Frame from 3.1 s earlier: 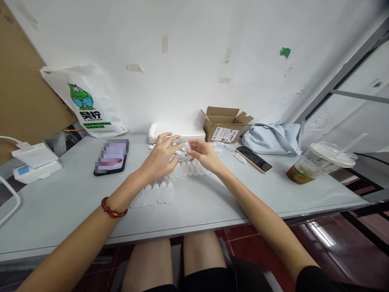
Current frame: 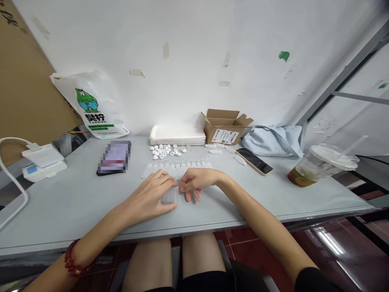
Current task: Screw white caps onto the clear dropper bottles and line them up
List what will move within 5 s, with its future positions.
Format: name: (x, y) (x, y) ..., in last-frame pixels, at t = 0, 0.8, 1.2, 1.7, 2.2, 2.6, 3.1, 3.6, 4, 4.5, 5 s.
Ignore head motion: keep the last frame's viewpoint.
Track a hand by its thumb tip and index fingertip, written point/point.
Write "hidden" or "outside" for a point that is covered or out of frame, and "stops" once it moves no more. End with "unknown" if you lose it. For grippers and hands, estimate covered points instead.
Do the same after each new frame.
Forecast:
clear dropper bottle: (216, 152) (216, 152) (216, 151) (213, 149) (213, 147) (201, 150) (185, 152) (186, 152) (186, 150) (180, 153) (180, 153)
white bottle cap: hidden hidden hidden hidden (174, 142) (171, 143) (179, 152) (184, 148) (185, 144) (178, 148) (179, 147)
left hand: (175, 201)/(178, 190) (171, 150)/(177, 151) (170, 151)/(178, 150) (168, 149)/(175, 149) (168, 146)/(176, 145) (164, 150)/(173, 141) (176, 153)/(184, 149) (182, 160)/(190, 152) (183, 157)/(188, 147) (178, 149)/(183, 142) (176, 148)/(180, 144)
right hand: (181, 193)/(184, 196) (219, 148)/(212, 147) (220, 153)/(214, 150) (216, 153)/(212, 149) (212, 150)/(208, 145) (197, 152)/(193, 148) (187, 156)/(183, 149) (186, 154)/(183, 146) (186, 150)/(186, 146) (181, 156)/(180, 151) (183, 153)/(180, 149)

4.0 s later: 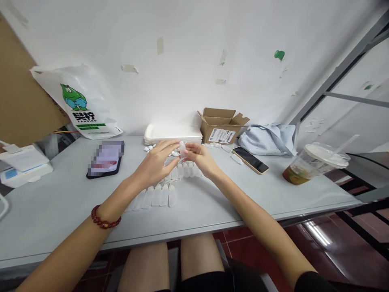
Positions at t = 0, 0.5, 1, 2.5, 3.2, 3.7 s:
clear dropper bottle: (183, 151) (176, 155) (177, 154) (179, 155) (182, 197) (180, 196)
white bottle cap: (182, 144) (174, 148) (175, 147) (178, 148) (182, 188) (178, 187)
left hand: (179, 157)/(185, 146) (174, 149)/(179, 141) (172, 148)/(176, 144) (180, 163)/(181, 143) (180, 207)/(184, 184) (178, 204)/(181, 183)
right hand: (182, 150)/(183, 146) (178, 156)/(177, 151) (179, 153)/(176, 149) (181, 157)/(181, 152) (191, 193)/(192, 198) (186, 196)/(188, 199)

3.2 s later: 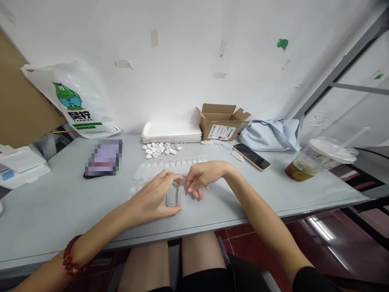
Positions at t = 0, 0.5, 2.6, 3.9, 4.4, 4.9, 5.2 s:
clear dropper bottle: (207, 143) (207, 143) (207, 140) (178, 152) (179, 148) (182, 155) (185, 171)
white bottle cap: hidden hidden (168, 140) (175, 150) (176, 146) (181, 147) (184, 163)
left hand: (179, 206)/(183, 183) (177, 203)/(180, 181) (169, 143)/(170, 146) (175, 151)/(175, 150) (169, 149)/(171, 143) (184, 163)/(186, 148) (188, 178)/(190, 166)
right hand: (190, 192)/(191, 198) (185, 195)/(187, 198) (208, 142)/(202, 136) (174, 155)/(177, 152) (175, 150)/(184, 148) (177, 149)/(189, 150) (181, 166)/(191, 164)

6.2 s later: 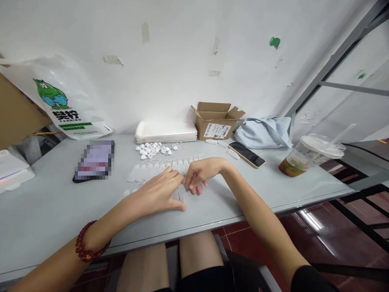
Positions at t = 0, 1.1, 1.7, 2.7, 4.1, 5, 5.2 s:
clear dropper bottle: (211, 142) (210, 141) (208, 142) (185, 144) (177, 146) stops
white bottle cap: hidden hidden (170, 144) (155, 138) (175, 141) (173, 144) (175, 142)
left hand: (187, 208)/(182, 192) (169, 147)/(169, 151) (173, 147)/(176, 149) (157, 141)/(160, 138) (175, 155)/(178, 138) (171, 146)/(176, 146) (174, 153)/(177, 140)
right hand: (191, 190)/(189, 193) (213, 146)/(208, 141) (214, 147)/(207, 141) (190, 149)/(183, 139) (178, 152)/(172, 139) (171, 152)/(170, 142) (173, 150)/(176, 147)

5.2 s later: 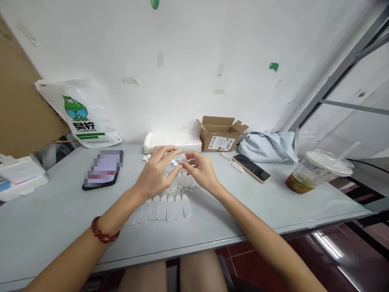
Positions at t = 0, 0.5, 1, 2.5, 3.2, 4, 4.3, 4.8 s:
clear dropper bottle: (183, 160) (190, 179) (195, 205) stops
clear dropper bottle: (237, 166) hidden hidden (237, 163) (186, 158) (182, 158) (182, 162) (186, 164)
white bottle cap: (181, 154) (188, 172) hidden (192, 198) stops
white bottle cap: hidden hidden hidden (172, 155) (169, 155) (177, 153) (183, 156) (186, 159)
left hand: (180, 165)/(183, 152) (190, 186)/(192, 173) (197, 215)/(196, 204) (173, 157)/(173, 161) (170, 154)/(170, 155) (176, 155)/(176, 154) (180, 160)/(181, 159) (181, 163)/(185, 159)
right hand: (179, 162)/(182, 158) (190, 179)/(190, 177) (203, 206)/(204, 206) (238, 169)/(234, 163) (188, 160)/(194, 158) (184, 160)/(188, 159) (178, 166)/(179, 156) (180, 166)/(186, 159)

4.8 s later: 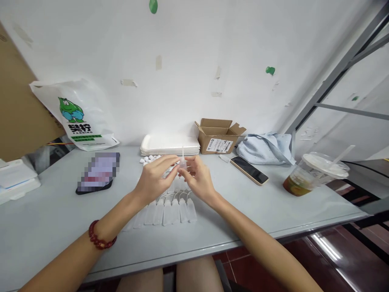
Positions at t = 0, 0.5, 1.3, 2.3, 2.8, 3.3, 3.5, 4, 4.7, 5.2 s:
clear dropper bottle: (183, 166) (180, 166) (186, 168) (199, 208) stops
clear dropper bottle: (224, 158) (224, 158) (224, 158) (224, 158) (224, 158) (224, 158) (224, 158) (224, 156) (223, 156) (211, 154)
white bottle cap: (183, 161) (179, 161) (186, 160) hidden hidden hidden hidden (194, 197) stops
white bottle cap: hidden hidden hidden hidden hidden hidden hidden hidden (173, 155) (163, 153)
left hand: (178, 165)/(183, 161) (181, 161)/(182, 165) (187, 176)/(190, 164) (203, 219)/(201, 208) (204, 222)/(200, 206) (203, 219)/(197, 201) (197, 195)/(189, 184) (168, 159)/(173, 160) (172, 159)/(174, 162) (169, 155)/(165, 150)
right hand: (178, 168)/(184, 161) (174, 172)/(180, 164) (181, 163)/(188, 165) (205, 201)/(207, 206) (204, 203)/(207, 206) (203, 201)/(205, 206) (204, 190)/(207, 196) (225, 158)/(220, 154) (225, 160)/(221, 157) (210, 158)/(209, 153)

